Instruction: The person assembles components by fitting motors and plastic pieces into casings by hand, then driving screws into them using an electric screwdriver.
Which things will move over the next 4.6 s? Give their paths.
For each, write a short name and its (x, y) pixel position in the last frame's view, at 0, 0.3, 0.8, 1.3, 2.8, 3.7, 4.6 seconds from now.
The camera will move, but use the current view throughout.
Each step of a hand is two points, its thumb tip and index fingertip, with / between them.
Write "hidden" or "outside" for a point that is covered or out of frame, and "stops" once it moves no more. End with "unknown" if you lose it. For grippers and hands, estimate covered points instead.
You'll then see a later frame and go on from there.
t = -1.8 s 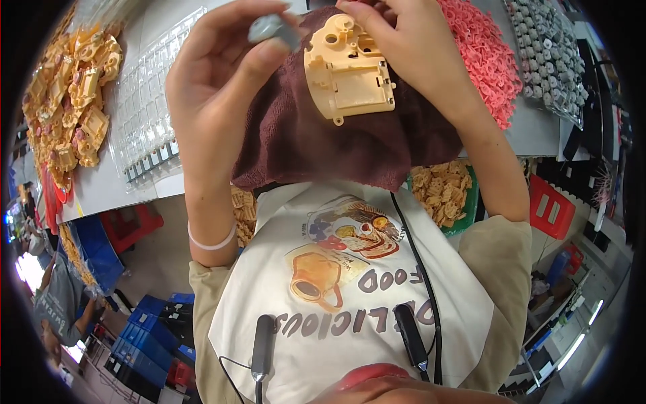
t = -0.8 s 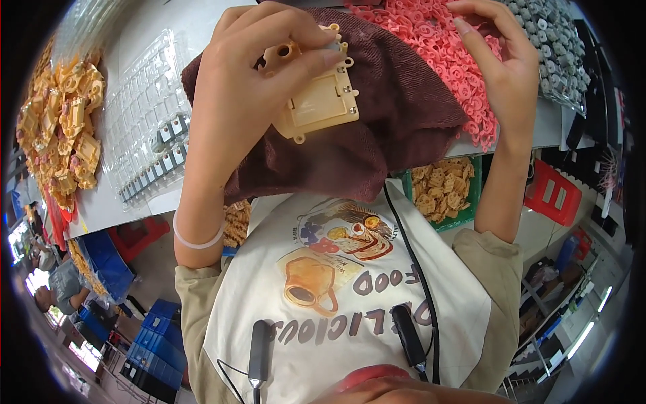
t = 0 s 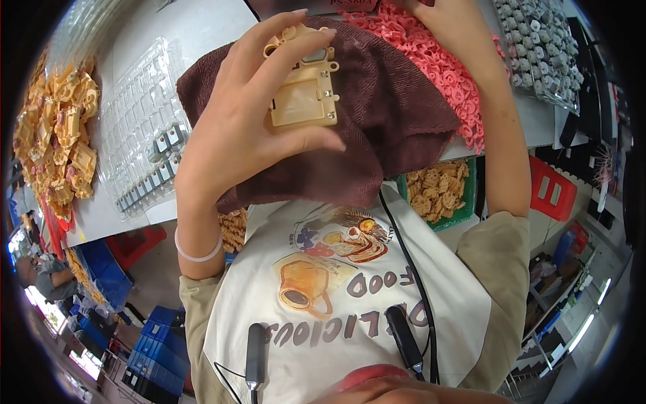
yellow plastic casing: (301, 81) (307, 78) (309, 75) (317, 71) (312, 72) (292, 66) (298, 68)
small grey motor: (315, 54) (319, 46) (319, 43) (326, 41) hidden hidden (305, 33)
pink plastic piece: hidden hidden hidden (471, 2) (301, 45) (304, 37) (309, 32)
left hand: (324, 137)/(338, 38) (338, 127)/(319, 20) (346, 109)/(299, 12) (351, 112)/(308, 11) (348, 110)/(301, 5) (348, 120)/outside (287, 72)/(281, 30)
right hand: outside outside outside (479, 6)/(475, 3) (288, 48)/(297, 31) (311, 34)/(328, 18) (366, 48)/(345, 27)

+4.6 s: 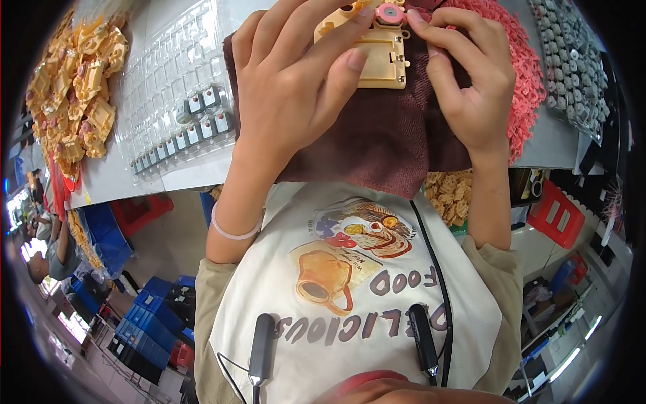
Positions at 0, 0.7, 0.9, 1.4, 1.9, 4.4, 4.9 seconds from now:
yellow plastic casing: (376, 45) (361, 53) (368, 48) (380, 52) (388, 58) stops
pink plastic piece: (390, 14) (379, 21) (387, 18) (390, 16) (401, 23) (396, 20) (395, 20)
black electric screwdriver: (591, 143) (600, 133) (602, 133) hidden hidden outside outside
left hand: (361, 48)/(367, 4) (372, 26)/(369, 9) (377, 22)/(369, 6) (397, 27)/(389, 6) (405, 36)/(397, 12) (409, 22)/outside unknown
right hand: (437, 44)/(421, 19) (606, 113)/(612, 123) (600, 122)/(601, 125) unknown

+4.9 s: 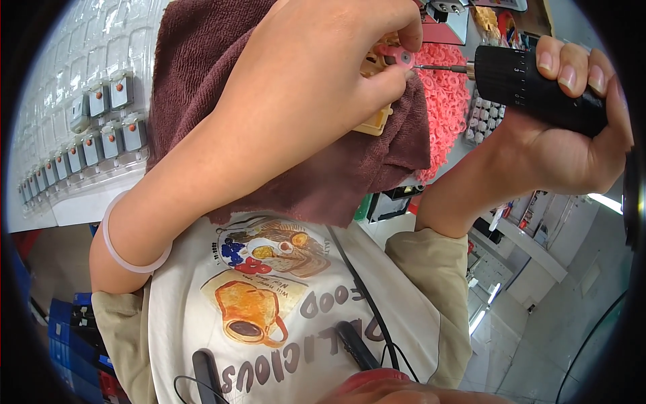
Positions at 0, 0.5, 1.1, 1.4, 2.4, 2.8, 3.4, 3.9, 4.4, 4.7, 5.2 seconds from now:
yellow plastic casing: (376, 90) (374, 90) (369, 90) (364, 89) (373, 103) (374, 112) (371, 86) (364, 93) (381, 120) stops
black electric screwdriver: (545, 91) (537, 91) (529, 78) (527, 69) (528, 83) (525, 102) (551, 96) (554, 41) (537, 25) (540, 28) (545, 30)
right hand: (613, 127)/(600, 102) (604, 121)/(591, 97) (587, 102)/(573, 85) (579, 87)/(565, 74) (580, 98)/(561, 85) (596, 98)/(568, 82) unknown

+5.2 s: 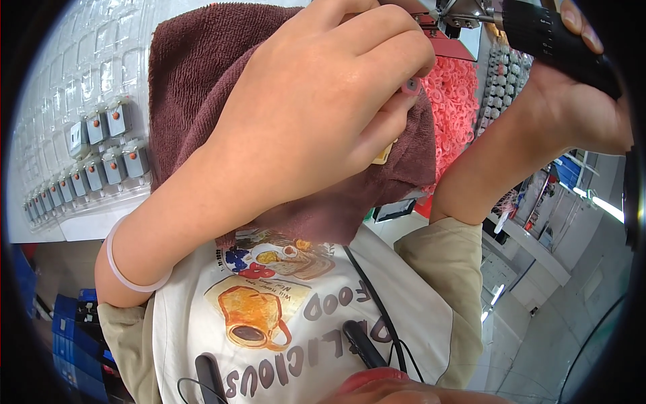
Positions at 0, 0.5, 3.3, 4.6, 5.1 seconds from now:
black electric screwdriver: (560, 46) (552, 39) (530, 124) (554, 209) (550, 208)
left hand: (400, 87)/(415, 56) (406, 87)/(414, 55) (412, 93)/(404, 54) unknown

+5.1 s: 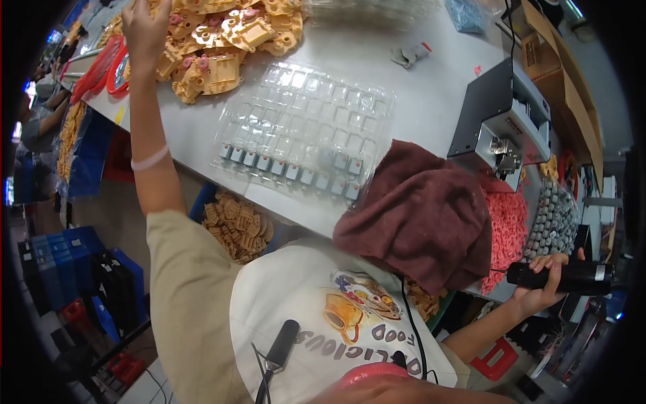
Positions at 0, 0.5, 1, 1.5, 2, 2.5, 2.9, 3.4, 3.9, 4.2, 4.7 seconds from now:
black electric screwdriver: (560, 277) (555, 264) (553, 299) (548, 284) (552, 289) stops
yellow plastic casing: (548, 170) (548, 170) (548, 170) (548, 170) (548, 170) (548, 170) (519, 165) (528, 171) (492, 228) (457, 211) (457, 207)
small grey motor: (326, 159) (326, 159) (326, 159) (326, 159) (326, 159) (326, 159) (322, 157) (318, 154) (326, 162) (316, 161) (401, 155)
left hand: (164, 3)/outside (223, 106)/(232, 91) (280, 145)/(290, 130) (306, 189)/(312, 174) (307, 193)/(311, 182) (326, 190)/(334, 171) (325, 165)/(330, 145) (319, 163)/(330, 145) (315, 171)/(329, 160) (312, 171)/(326, 155) (407, 175)/(412, 144)
right hand: (557, 260)/(580, 245) (551, 257)/(565, 262) (555, 287)/(563, 297) (557, 277)/(558, 279) (537, 186)/(545, 168) (524, 177)/(529, 153) (515, 169)/(521, 145) (529, 165)/(535, 153) (494, 202)/(508, 181) (461, 188)/(470, 170) (505, 224)/(510, 212)

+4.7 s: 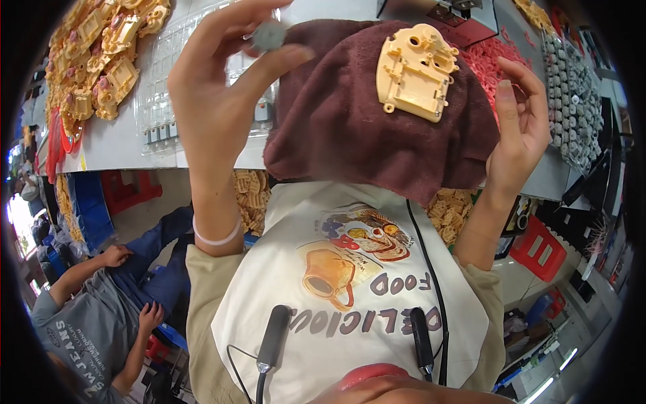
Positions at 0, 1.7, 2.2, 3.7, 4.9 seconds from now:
yellow plastic casing: (417, 73) (442, 106) (400, 38) (428, 83) (433, 83)
small grey motor: (268, 36) hidden hidden hidden (439, 62)
pink plastic piece: hidden hidden hidden (439, 64) (465, 70)
left hand: (295, 55)/(274, 16) (449, 66)/(447, 52) (456, 71)/(449, 68) (439, 121)/(447, 29) (449, 129)/(425, 34)
right hand: (500, 78)/(503, 61) (549, 97)/(551, 86) (516, 78)/(521, 62) (444, 71)/(445, 47) (462, 78)/(460, 50)

